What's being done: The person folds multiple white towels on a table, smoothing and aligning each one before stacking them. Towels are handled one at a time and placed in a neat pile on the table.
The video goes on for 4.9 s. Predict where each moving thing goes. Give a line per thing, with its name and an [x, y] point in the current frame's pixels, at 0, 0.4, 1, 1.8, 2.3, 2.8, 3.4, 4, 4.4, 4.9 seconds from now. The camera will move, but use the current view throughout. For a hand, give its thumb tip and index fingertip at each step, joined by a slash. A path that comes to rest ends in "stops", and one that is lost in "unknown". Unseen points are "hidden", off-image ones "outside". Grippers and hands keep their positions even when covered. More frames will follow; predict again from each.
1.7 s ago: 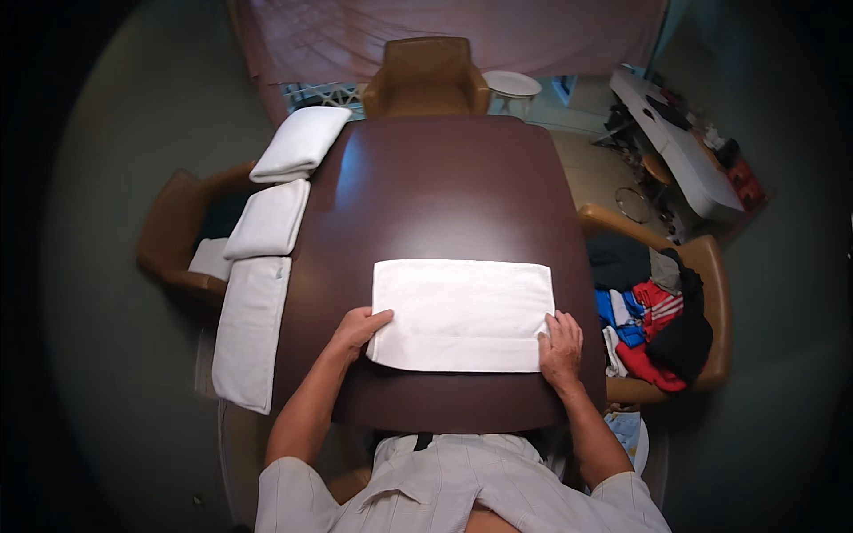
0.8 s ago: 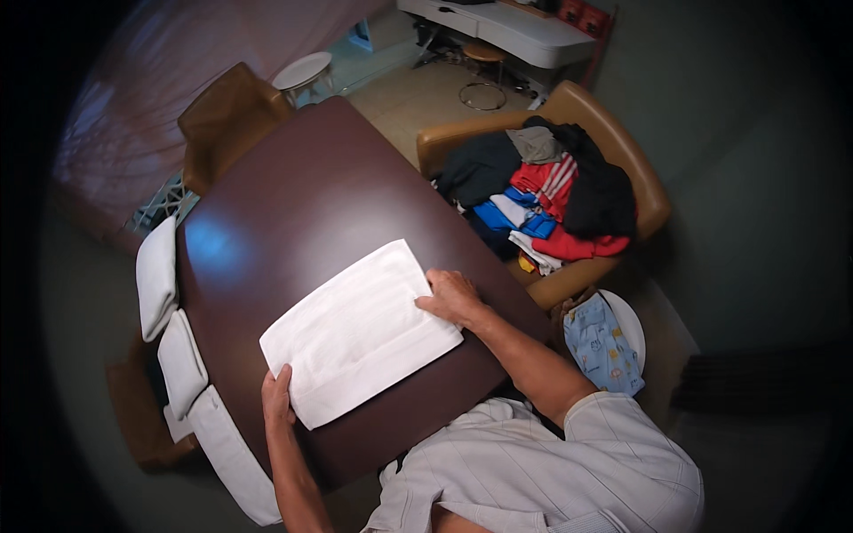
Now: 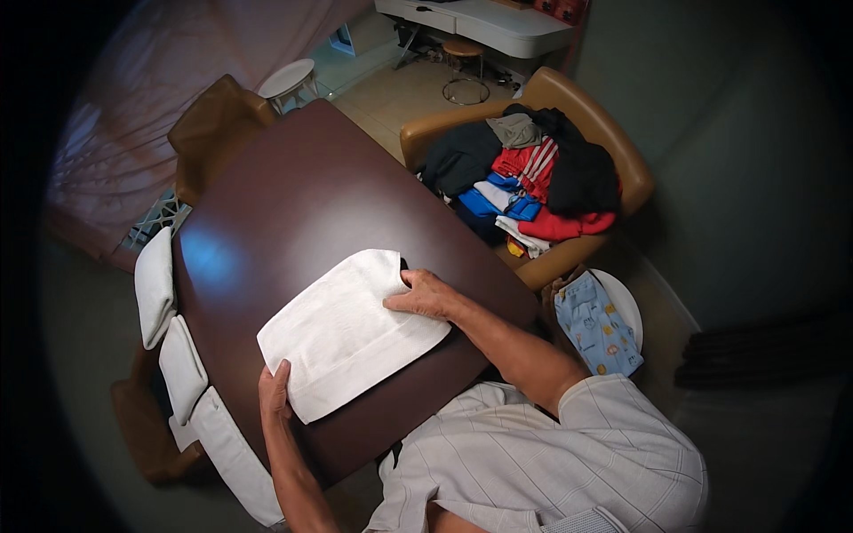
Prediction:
small white folded towel: [349, 333] [348, 335] [244, 406] [243, 461] [253, 464] [257, 464] [281, 449] [295, 455] [309, 455] [306, 454]
left hand: [284, 360]/[285, 356] [287, 369]/[289, 360] [252, 481]/[252, 473] [287, 518]/[289, 514] [303, 518]/[304, 516] [295, 513]/[305, 505] [304, 500]/[310, 502] [309, 505]/[312, 507] [331, 510]/[332, 507] [407, 531]/[419, 526]
right hand: [387, 305]/[397, 287] [382, 283]/[380, 287] [211, 342]/[215, 335] [211, 409]/[200, 396] [217, 409]/[211, 397] [234, 409]/[220, 392] [292, 396]/[290, 380] [299, 411]/[300, 378] [298, 417]/[305, 393] [294, 421]/[297, 398]

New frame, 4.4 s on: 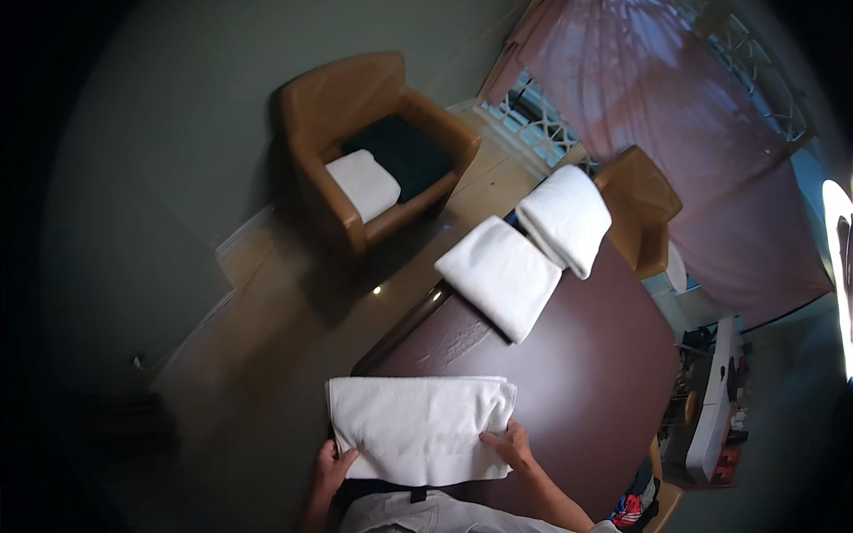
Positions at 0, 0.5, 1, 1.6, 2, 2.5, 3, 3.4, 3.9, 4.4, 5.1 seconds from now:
small white folded towel: [421, 429] [425, 425] [423, 424] [422, 426] [429, 422] [422, 422] [430, 401] [430, 418] [433, 417] [429, 410] [427, 394]
large white bath towel: [363, 184] [363, 184] [363, 184] [363, 184] [363, 184] [363, 184] [363, 184] [363, 184] [360, 195] [380, 134] [668, 156]
left hand: [355, 452]/[348, 444] [314, 489]/[318, 494] [310, 488]/[316, 493] [291, 472]/[298, 478] [298, 407]/[312, 411] [336, 416]/[315, 401] [348, 345]/[338, 345] [329, 175]/[328, 173] [329, 186]/[327, 184] [370, 120]/[365, 123] outside
right hand: [481, 435]/[494, 428] [479, 434]/[494, 426] [478, 435]/[494, 427] [480, 438]/[497, 431] [489, 436]/[505, 426] [475, 434]/[488, 423] [499, 425]/[520, 421] [497, 444]/[517, 439] [495, 444]/[511, 443] [490, 431]/[503, 431] [491, 404]/[496, 400]

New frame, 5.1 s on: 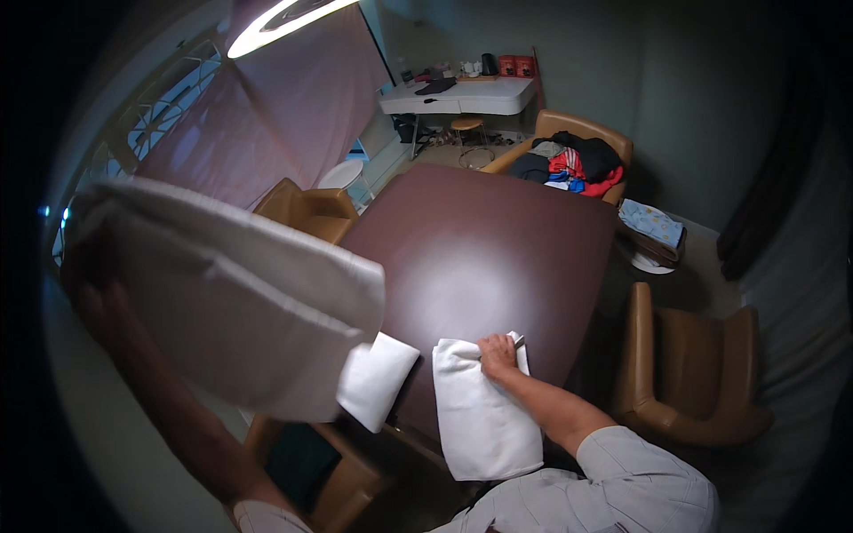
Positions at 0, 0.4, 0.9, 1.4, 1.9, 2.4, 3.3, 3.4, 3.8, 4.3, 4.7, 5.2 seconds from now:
small white folded towel: [485, 410] [488, 409] [488, 397] [471, 359] stops
large white bath towel: [240, 300] [483, 256] [494, 260] [491, 266] [497, 266] [494, 262] [535, 215] [544, 240] [535, 262] [485, 190] [440, 258] [465, 270]
left hand: [97, 244]/[94, 227] [389, 236]/[396, 242] [515, 405]/[497, 391] [492, 418]/[468, 400] [487, 399]/[470, 387] [535, 328]/[531, 323] [440, 299]/[443, 280] [489, 300]/[496, 296] [494, 288]/[469, 294] [445, 203]/[433, 199] [468, 285]/[450, 287] [491, 295]/[489, 298]
right hand: [485, 351]/[480, 347] [480, 362]/[475, 352] [487, 358]/[485, 344] [534, 311]/[525, 302] [567, 287]/[556, 293] [552, 283]/[548, 296] [604, 160]/[582, 160] [602, 205]/[588, 209] [555, 225]/[555, 208] [457, 158]/[444, 152] [485, 252]/[472, 235] [501, 241]/[502, 246]

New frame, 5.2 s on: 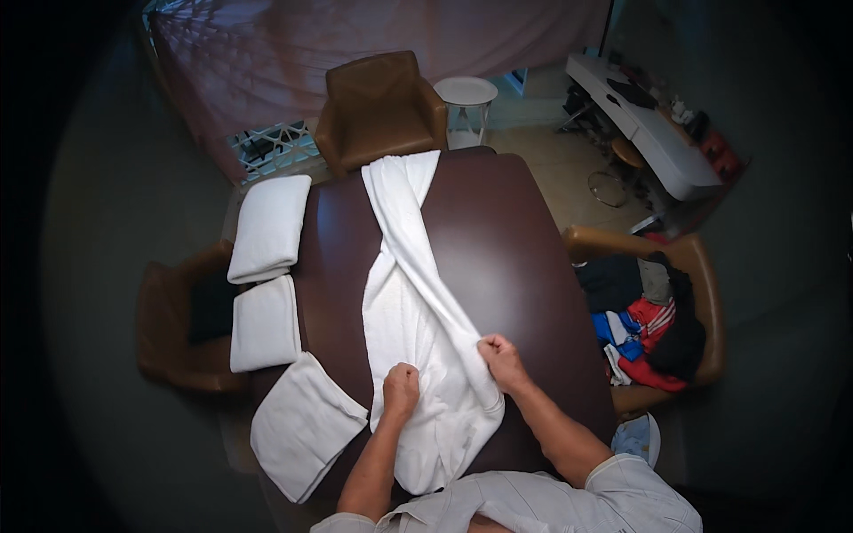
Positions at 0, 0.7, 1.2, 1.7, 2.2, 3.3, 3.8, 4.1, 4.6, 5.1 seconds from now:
large white bath towel: [420, 326] [432, 332] [429, 327] [428, 295] [464, 336] [469, 355] [480, 349] [460, 354] [450, 337] [459, 377]
left hand: [415, 373]/[412, 372] [454, 348]/[460, 361] [449, 369]/[449, 368] [293, 327]/[302, 314] [333, 449]/[345, 439] [385, 500]/[376, 495] outside [381, 431]/[377, 424] [389, 337]/[385, 339] [353, 408]/[348, 405]
right hand: [477, 342]/[476, 344] [480, 366]/[480, 368] [450, 376]/[456, 364] [565, 288]/[561, 284] [622, 329]/[611, 325] [636, 392]/[638, 394] [634, 470]/[638, 464] [531, 356]/[531, 343] [501, 298]/[501, 299] [583, 333]/[593, 320]

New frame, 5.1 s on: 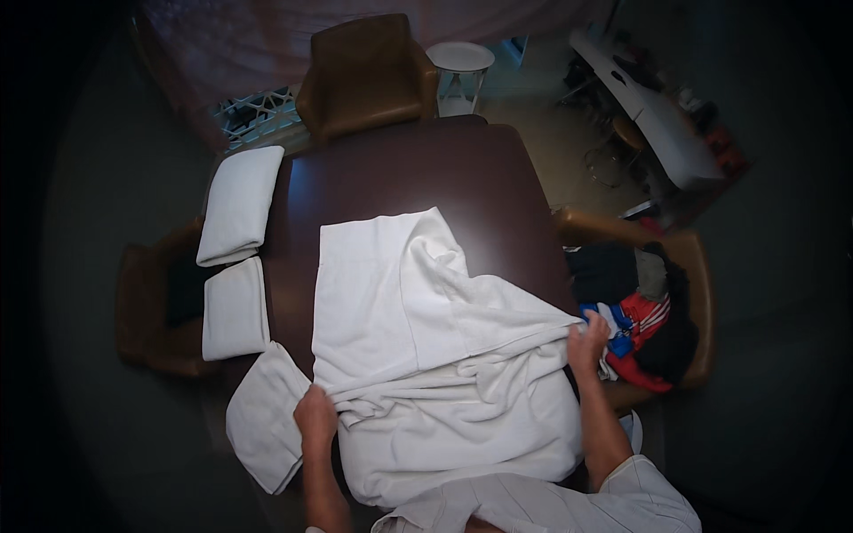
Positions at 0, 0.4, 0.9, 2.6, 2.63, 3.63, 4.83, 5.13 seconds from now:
large white bath towel: [440, 360] [437, 358] [441, 359] [426, 314] [426, 314] [426, 314] [438, 322] [442, 320]
left hand: [326, 398]/[321, 395] [341, 314]/[328, 311] [293, 312]/[286, 318] [374, 337]/[369, 309] [378, 353]/[371, 325] [386, 436]/[373, 413] [352, 499]/[350, 490] [356, 503]/[353, 489]
right hand: [572, 327]/[585, 313] [476, 341]/[468, 325] [519, 240]/[518, 241] [475, 291]/[476, 262] [483, 293]/[488, 266] [565, 375]/[580, 350] [612, 423]/[605, 416] [593, 465]/[590, 450]

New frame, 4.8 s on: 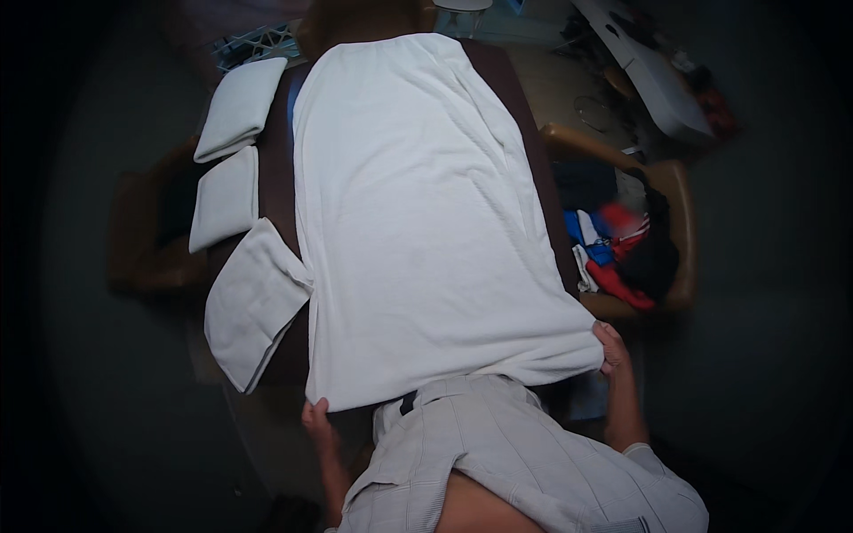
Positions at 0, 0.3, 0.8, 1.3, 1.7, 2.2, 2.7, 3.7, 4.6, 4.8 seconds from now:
large white bath towel: [420, 233] [424, 232] [417, 207] [417, 200] [412, 193] [410, 197] [414, 210] [418, 196] [428, 211] [430, 210]
left hand: [324, 400]/[323, 390] [328, 405]/[326, 392] [258, 317]/[268, 308] [346, 321]/[334, 304] [338, 304]/[326, 277] [268, 226]/[270, 221] [306, 322]/[292, 312] [292, 330]/[299, 334] [286, 321]/[279, 301] [279, 330]/[276, 311]
right hand: [592, 326]/[585, 321] [574, 372]/[570, 360] [620, 253]/[610, 246] [545, 261]/[552, 251] [521, 209]/[525, 191] [564, 136]/[562, 125] [566, 251]/[581, 244] [620, 233]/[612, 234] [589, 280]/[586, 279] [591, 279]/[588, 277]

